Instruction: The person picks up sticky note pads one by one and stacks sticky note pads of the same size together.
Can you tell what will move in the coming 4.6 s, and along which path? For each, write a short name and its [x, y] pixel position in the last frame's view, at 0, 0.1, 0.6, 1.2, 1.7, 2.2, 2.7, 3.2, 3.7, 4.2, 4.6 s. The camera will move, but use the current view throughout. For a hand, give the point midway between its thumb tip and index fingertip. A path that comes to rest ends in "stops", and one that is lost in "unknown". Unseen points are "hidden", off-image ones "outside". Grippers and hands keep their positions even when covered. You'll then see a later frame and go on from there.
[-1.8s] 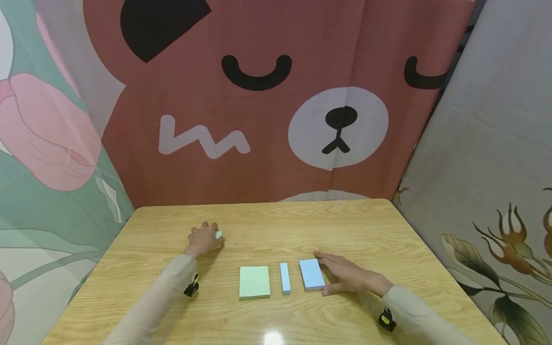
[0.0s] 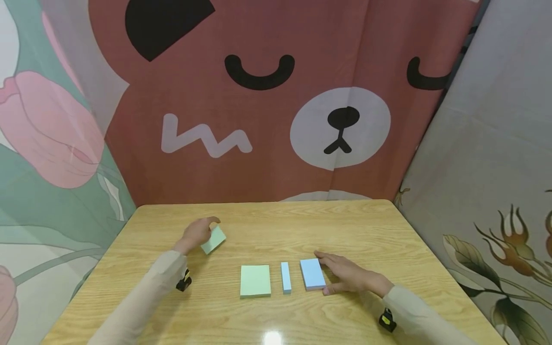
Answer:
rectangular green sticky note pad: [213, 241] [214, 241] [220, 237] [225, 235] [228, 235] [233, 234] [238, 234] [243, 235] [246, 236] [251, 237] [259, 240]
left hand: [215, 226] [216, 226] [220, 226] [223, 223] [228, 224] [232, 223] [237, 224] [242, 225] [246, 226] [252, 227] [259, 228]

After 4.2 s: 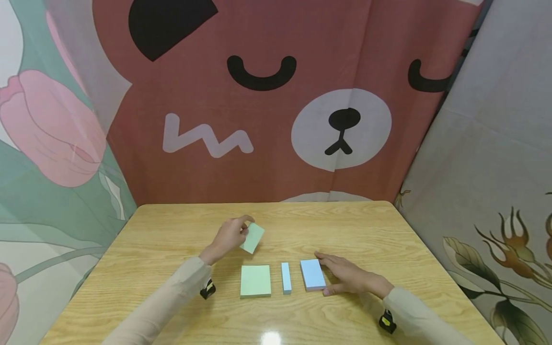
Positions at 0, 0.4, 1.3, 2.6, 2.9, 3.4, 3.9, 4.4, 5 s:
rectangular green sticky note pad: [252, 238] [259, 240] [273, 245] [287, 249] [292, 250] [299, 251] [304, 256] [308, 262] [313, 267]
left hand: [252, 227] [260, 229] [275, 234] [288, 237] [294, 238] [299, 241] [304, 246] [308, 254] [309, 259]

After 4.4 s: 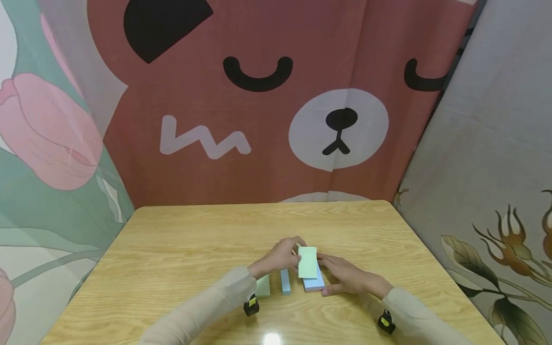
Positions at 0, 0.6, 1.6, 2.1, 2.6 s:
rectangular green sticky note pad: [307, 263] [311, 268] [313, 272] stops
left hand: [307, 254] [308, 260] [309, 266] stops

